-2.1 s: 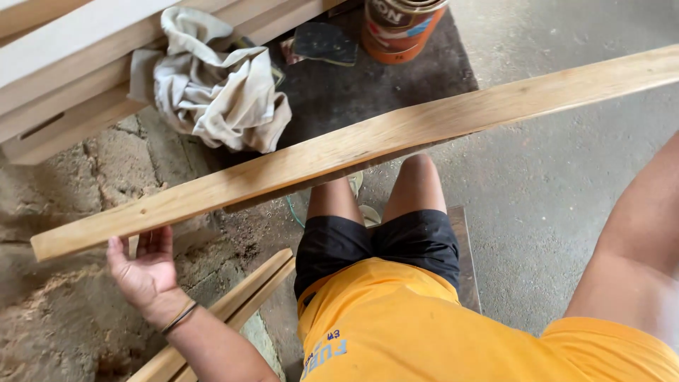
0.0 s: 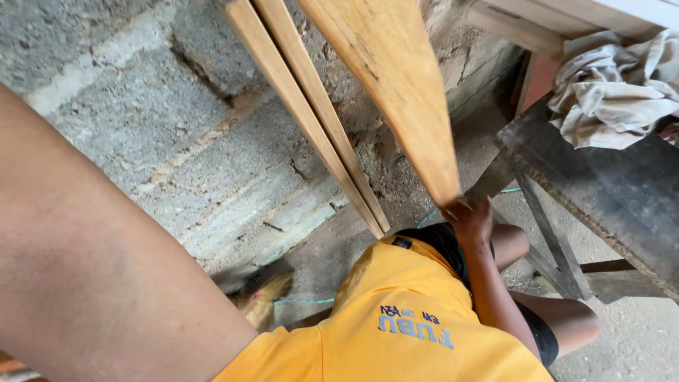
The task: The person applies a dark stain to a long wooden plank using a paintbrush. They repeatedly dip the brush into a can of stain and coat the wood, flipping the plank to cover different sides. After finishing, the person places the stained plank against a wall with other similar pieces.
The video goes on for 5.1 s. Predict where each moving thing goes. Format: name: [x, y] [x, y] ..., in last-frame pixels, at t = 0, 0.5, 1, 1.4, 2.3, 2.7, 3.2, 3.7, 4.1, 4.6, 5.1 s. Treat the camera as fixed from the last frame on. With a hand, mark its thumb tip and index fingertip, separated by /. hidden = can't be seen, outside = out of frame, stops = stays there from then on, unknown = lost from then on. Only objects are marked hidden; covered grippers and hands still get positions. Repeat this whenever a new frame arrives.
long tapered wooden plank: [387, 64] [354, 90] [307, 126] [255, 166] [289, 159] [289, 160] [288, 142] [295, 144] [300, 146] [300, 146] [285, 151]
right hand: [489, 200]/[476, 200] [486, 200]/[470, 203] [493, 215]/[476, 214] [488, 217]/[472, 217] [487, 219]/[472, 219] [484, 217]/[469, 217] [484, 217]/[470, 217] [480, 214]/[468, 214] [419, 151]/[418, 141] [371, 131]/[367, 117] [425, 186]/[423, 176]

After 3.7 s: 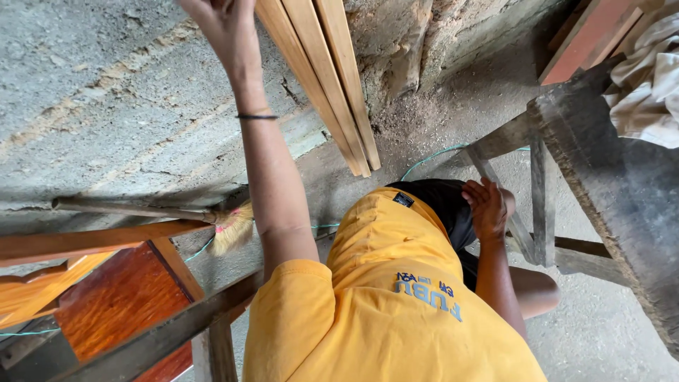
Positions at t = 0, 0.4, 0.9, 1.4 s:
long tapered wooden plank: [297, 55] [303, 58] [303, 58] [282, 60]
right hand: [495, 181]/[481, 177] [456, 103]/[456, 87] [400, 61]/[399, 39] [444, 139]/[444, 125]

